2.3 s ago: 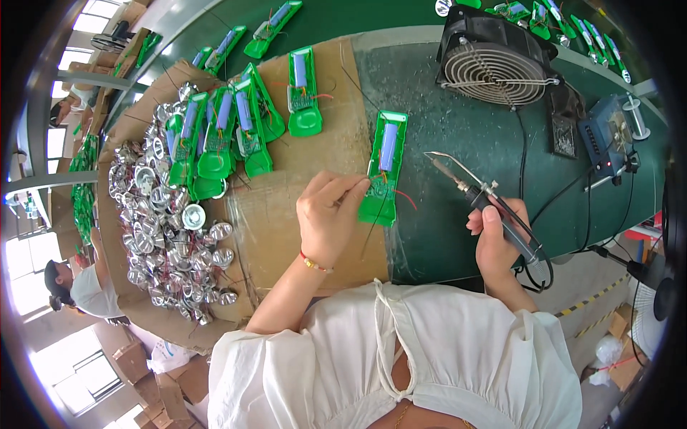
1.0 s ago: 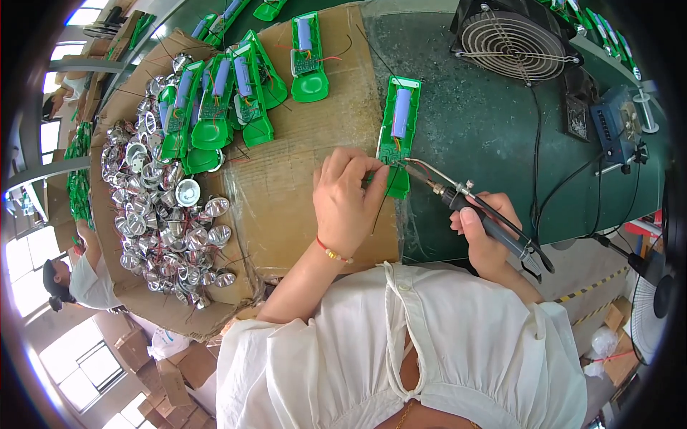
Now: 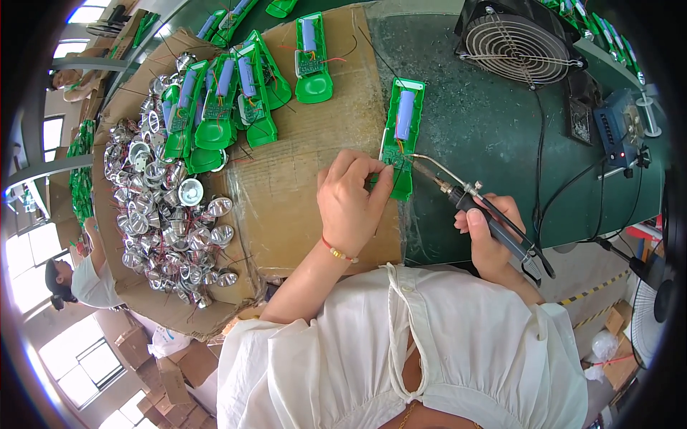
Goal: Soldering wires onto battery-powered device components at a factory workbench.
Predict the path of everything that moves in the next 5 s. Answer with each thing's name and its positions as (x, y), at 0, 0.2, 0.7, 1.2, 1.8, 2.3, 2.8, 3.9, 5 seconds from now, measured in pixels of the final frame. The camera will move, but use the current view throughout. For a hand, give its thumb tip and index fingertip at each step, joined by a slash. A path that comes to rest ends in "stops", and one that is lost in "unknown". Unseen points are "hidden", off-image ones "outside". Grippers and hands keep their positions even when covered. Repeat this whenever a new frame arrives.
soldering iron with solder feeder: (483, 216) (485, 214) (491, 210) (514, 186) (508, 182) (493, 190) (464, 226) (452, 220) (444, 225)
green housing with battery and circuit board: (400, 137) (400, 137) (400, 137) (408, 50) outside stops
green housing with battery and circuit board: (312, 59) (312, 59) (312, 59) (312, 59) (352, 152) (360, 161) stops
silver reflector cup with wires: hidden hidden hidden (392, 123) outside stops
left hand: (387, 171)/(381, 173) (387, 170)/(380, 174) (386, 171)/(380, 174) (390, 72)/(384, 78) (369, 107)/(365, 70) (245, 251)/(243, 250) (326, 211)/(320, 212) (343, 199)/(339, 200) (354, 203)/(352, 202)
right hand: (470, 212)/(477, 201) (470, 209)/(477, 200) (479, 202)/(484, 192) (506, 180)/(510, 174) (502, 179)/(505, 172) (496, 189)/(494, 178) (454, 223)/(462, 210) (438, 208)/(443, 200) (428, 216)/(434, 208)

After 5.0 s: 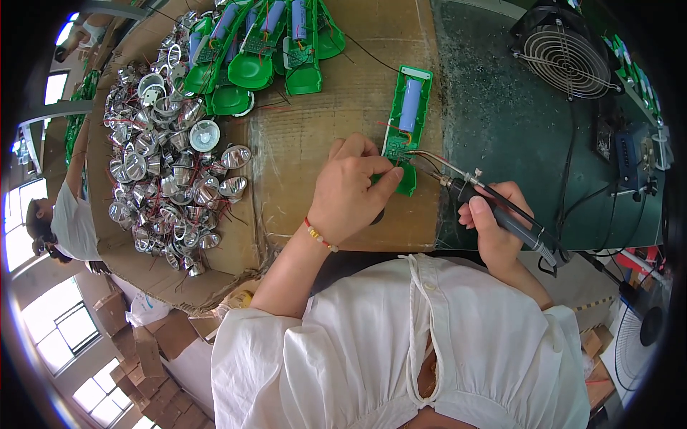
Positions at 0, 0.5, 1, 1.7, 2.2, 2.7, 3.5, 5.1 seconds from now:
soldering iron with solder feeder: (488, 208) (498, 209) (503, 207) (492, 204) (486, 201) (500, 204) (527, 181) (513, 184)
green housing with battery and circuit board: (406, 130) (406, 130) (406, 130) (406, 130) (406, 130) (406, 130) (456, 12) outside
silver reflector cup with wires: (377, 216) (377, 216) (377, 214) (378, 210) (378, 209) (377, 208) (454, 65) outside
left hand: (394, 173)/(390, 172) (395, 174)/(391, 173) (392, 183)/(392, 178) (383, 167)/(380, 167) (385, 163)/(379, 166) (385, 163)/(379, 167) (434, 30)/(427, 35) unknown
right hand: (474, 196)/(479, 191) (487, 200)/(493, 189) (492, 197)/(495, 190) (474, 192)/(478, 186) (470, 191)/(474, 186) (489, 192)/(493, 183) (515, 166)/(518, 165) (497, 170)/(504, 172)

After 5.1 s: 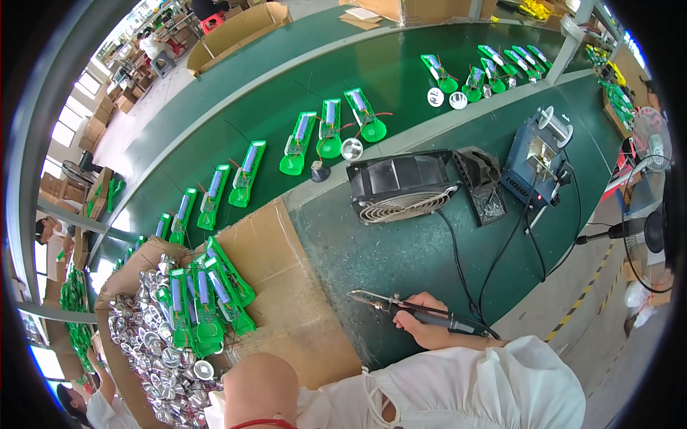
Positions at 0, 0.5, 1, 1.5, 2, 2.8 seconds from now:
soldering iron with solder feeder: (419, 312) (419, 311) (416, 314) (420, 314) (427, 301) (430, 287)
green housing with battery and circuit board: (247, 174) (247, 174) (247, 174) (271, 148) (204, 202) hidden
green housing with battery and circuit board: (297, 143) (297, 143) (297, 143) (297, 143) (231, 208) (267, 320)
right hand: (400, 312)/(407, 308) (400, 314)/(407, 308) (404, 315)/(410, 310) (402, 317)/(411, 310) (415, 301)/(417, 294) (423, 286)/(422, 280)

